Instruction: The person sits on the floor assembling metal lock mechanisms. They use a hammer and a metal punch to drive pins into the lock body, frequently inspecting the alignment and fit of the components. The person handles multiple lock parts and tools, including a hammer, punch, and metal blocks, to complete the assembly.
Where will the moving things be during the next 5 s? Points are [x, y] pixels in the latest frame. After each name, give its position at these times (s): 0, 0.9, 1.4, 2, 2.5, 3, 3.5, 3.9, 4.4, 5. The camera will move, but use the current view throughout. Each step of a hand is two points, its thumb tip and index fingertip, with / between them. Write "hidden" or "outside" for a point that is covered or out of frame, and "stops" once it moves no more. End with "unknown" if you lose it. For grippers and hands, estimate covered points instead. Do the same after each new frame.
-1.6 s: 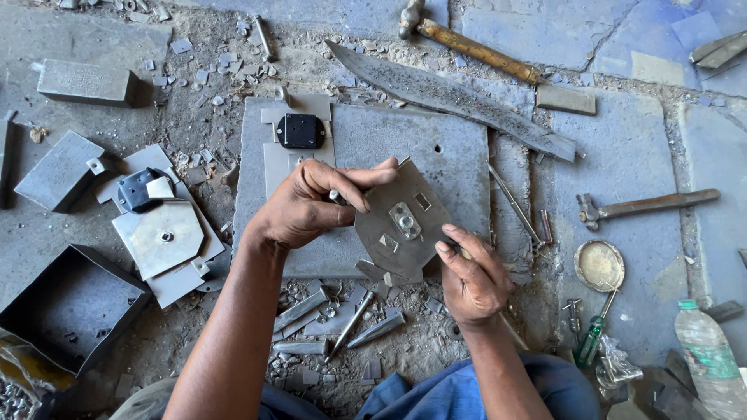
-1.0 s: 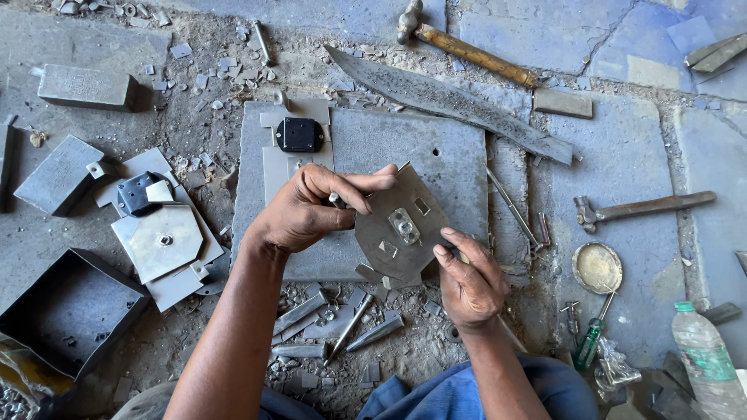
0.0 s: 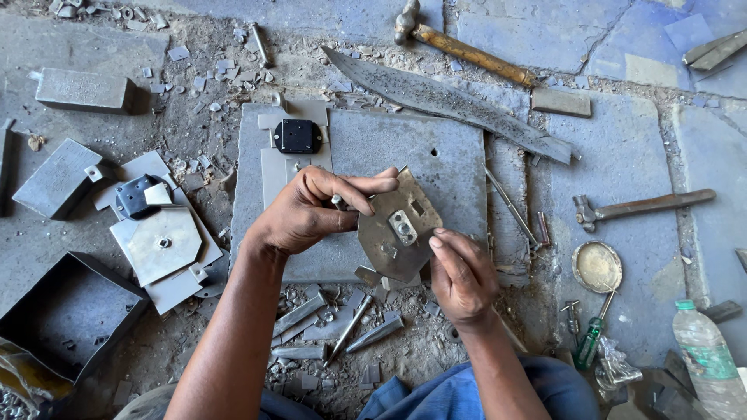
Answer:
octagonal slotted metal plate: [402, 228] [404, 231] [413, 216] [448, 196] [397, 222] [394, 221] [411, 210] [395, 221] stops
thin pointed metal punch: [340, 202] [344, 203] [364, 198] [323, 150] [299, 162] [296, 157] [289, 144] [335, 153] [379, 189] [387, 198]
left hand: [358, 227]/[368, 210] [364, 227]/[372, 212] [384, 215]/[391, 200] [324, 154]/[337, 146] [296, 151]/[290, 140] [294, 150]/[285, 146] [291, 143]/[287, 126] [337, 152]/[340, 142] [389, 197]/[392, 196] [391, 211]/[387, 205]
right hand: [436, 244]/[437, 238] [425, 243]/[420, 237] [439, 237]/[433, 224] [467, 220]/[469, 208] [425, 236]/[423, 224] [419, 236]/[417, 224] [435, 228]/[437, 221] [421, 235]/[419, 224] stops

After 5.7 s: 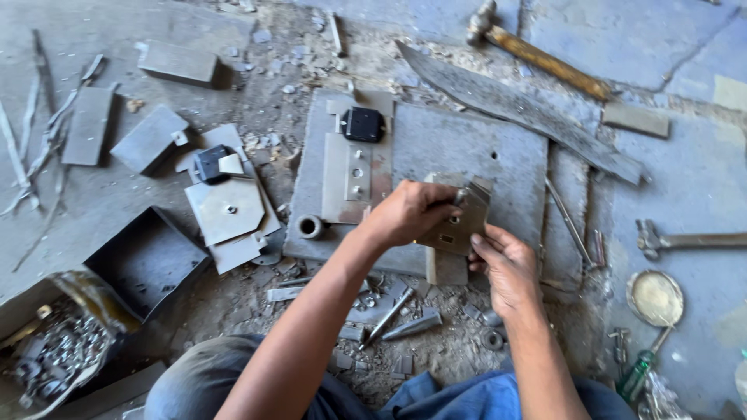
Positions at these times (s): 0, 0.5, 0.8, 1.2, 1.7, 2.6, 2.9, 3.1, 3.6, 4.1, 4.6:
octagonal slotted metal plate: [454, 219] [461, 231] [456, 219] [450, 220] [321, 114] [375, 186] stops
thin pointed metal punch: [461, 198] [470, 213] hidden hidden hidden hidden hidden hidden hidden hidden hidden
left hand: [455, 212]/[462, 195] [466, 235]/[467, 211] [392, 295]/[385, 289] [420, 229]/[402, 226] [295, 129]/[294, 119] [345, 182]/[343, 177] [344, 181]/[340, 179] [342, 179]/[340, 178] [344, 188]/[331, 174] [352, 194]/[329, 175] [352, 195]/[327, 178]
right hand: [474, 240]/[473, 227] [479, 242]/[479, 230] [478, 240]/[477, 228] [478, 238]/[478, 222] [362, 212]/[373, 187] [378, 238]/[378, 219] [394, 217]/[390, 199] [389, 197]/[392, 186] [389, 182]/[395, 176] [393, 178]/[416, 135] [392, 176]/[424, 114]

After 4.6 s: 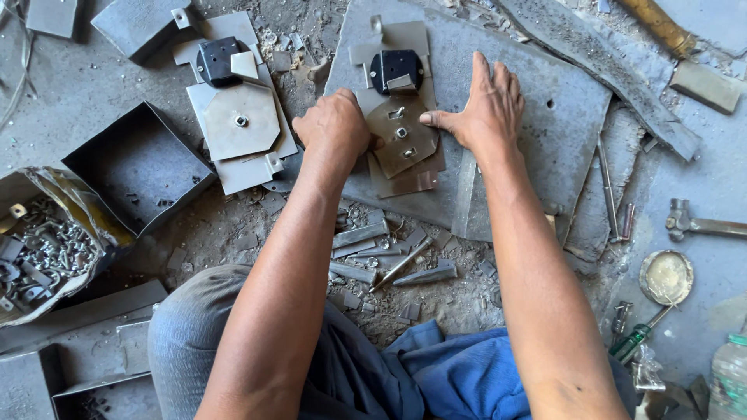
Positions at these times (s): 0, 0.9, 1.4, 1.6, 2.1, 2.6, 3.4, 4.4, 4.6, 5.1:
octagonal slotted metal plate: [402, 133] [400, 134] [400, 134] [400, 134] [399, 136] [404, 131] [512, 146] [514, 260] [518, 266] [474, 275]
thick steel chisel punch: [360, 234] [360, 234] [360, 234] [360, 234] [360, 234] [360, 234] hidden [370, 250] [373, 248] [446, 235]
left hand: [375, 138]/[346, 108] [376, 132]/[343, 106] [375, 133]/[343, 106] [376, 132]/[344, 106] [372, 131]/[351, 105] [395, 115]/[358, 109] [496, 162]/[507, 148] [353, 233]/[352, 232] [356, 231]/[358, 228] [442, 222]/[442, 222]

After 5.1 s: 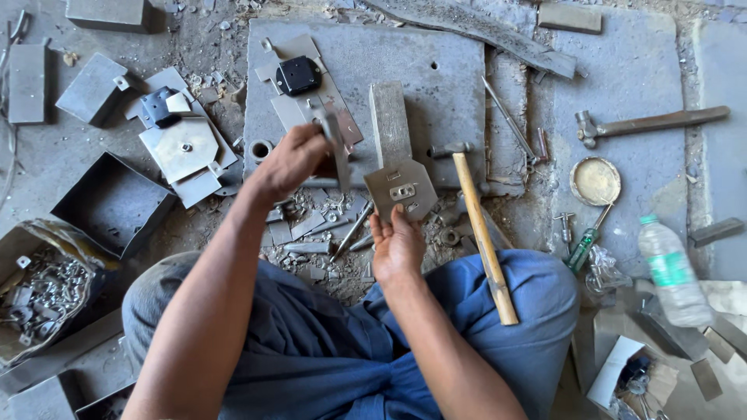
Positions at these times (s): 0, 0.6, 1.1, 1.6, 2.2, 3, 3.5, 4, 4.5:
octagonal slotted metal plate: [402, 191] [395, 184] [389, 181] stops
ball-peen hammer with pale wooden handle: [483, 233] [483, 233] [480, 218] [502, 240] [681, 325] [540, 254] [585, 242] [583, 287] [468, 212]
thick steel chisel punch: [335, 146] [389, 122] [398, 124] [401, 125] [407, 140] [403, 127] [401, 130] [408, 143] [361, 114]
left hand: [335, 140]/[344, 147] [399, 140]/[397, 124] [405, 144]/[395, 137] [405, 146]/[400, 132] [409, 158]/[409, 140] [408, 149]/[400, 135] [407, 149]/[401, 136] [412, 159]/[409, 142] [374, 118]/[374, 106]
right hand: [400, 207]/[400, 201] [389, 202]/[387, 200] [469, 218]/[494, 194] [485, 259]/[492, 226] [638, 305]/[636, 310] [515, 293]/[546, 244] [549, 298]/[597, 239] [505, 270]/[533, 213] [439, 226]/[448, 217]

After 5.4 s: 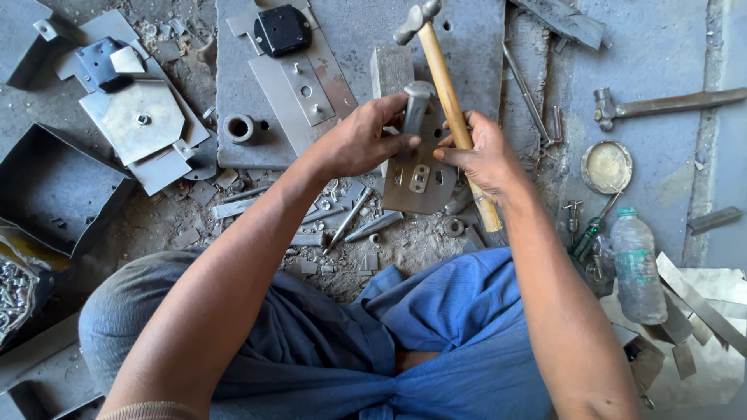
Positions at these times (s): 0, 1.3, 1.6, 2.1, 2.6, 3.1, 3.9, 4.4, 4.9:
octagonal slotted metal plate: [420, 177] [423, 143] stops
ball-peen hammer with pale wooden handle: [453, 114] [527, 140] [564, 236] [620, 245] [587, 224] outside [638, 193] [512, 204] [453, 316]
thick steel chisel punch: [414, 112] [412, 91] [415, 93] [431, 111] [400, 91] [404, 101] [400, 102] [391, 95] [379, 102]
left hand: [415, 143]/[420, 118] [412, 116]/[412, 88] [413, 119]/[414, 94] [419, 133]/[424, 100] [415, 112]/[412, 75] [415, 120]/[411, 94] [414, 123]/[408, 103] [405, 118]/[405, 94] [376, 127]/[370, 123]
right hand: [436, 155]/[445, 126] [503, 178]/[514, 163] [547, 279]/[566, 227] [519, 251]/[541, 186] [563, 265]/[603, 203] [683, 287]/outside [616, 249]/[662, 180] [510, 235]/[517, 174] [451, 342]/[452, 292]

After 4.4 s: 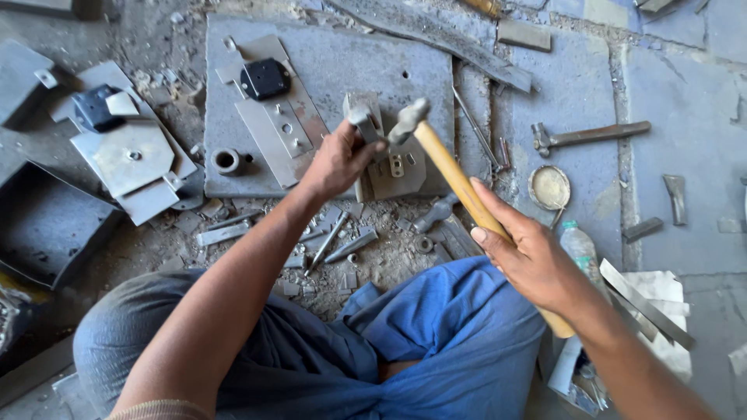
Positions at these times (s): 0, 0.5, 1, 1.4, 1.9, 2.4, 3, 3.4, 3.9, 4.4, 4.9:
octagonal slotted metal plate: [397, 165] [397, 165] [397, 165] [401, 124] [326, 63] [330, 61] [255, 64] [264, 104] [272, 123] [305, 134] [349, 161]
lock base plate with black mechanism: [280, 113] [280, 113] [280, 113] [280, 113] [280, 113] [280, 113] [280, 113] [280, 113] [261, 111] [307, 118] [355, 143]
ball-peen hammer with pale wooden handle: [479, 212] [439, 324] [523, 241] [535, 226] [423, 135] [386, 122] [428, 175] [424, 167] stops
thick steel chisel punch: [365, 127] [356, 134] [332, 162] [313, 184] [289, 211] [289, 211] [289, 211] [289, 211] [289, 211] [289, 211] hidden
left hand: [380, 145]/[378, 126] [355, 156]/[349, 153] [392, 218]/[380, 186] [365, 153]/[376, 136] [314, 72]/[320, 74] [320, 70]/[325, 77] [249, 77]/[239, 75] [256, 111]/[249, 116] [257, 116]/[243, 135] [279, 118]/[282, 124] [322, 137]/[321, 151]
right hand: [480, 239]/[480, 186] [439, 348]/[436, 303] [508, 271]/[511, 232] [517, 248]/[514, 226] [422, 168]/[435, 127] [393, 149]/[395, 111] [423, 172]/[430, 147] [315, 164]/[309, 128] [309, 157]/[305, 144] [353, 117]/[340, 122] [378, 159]/[368, 142]

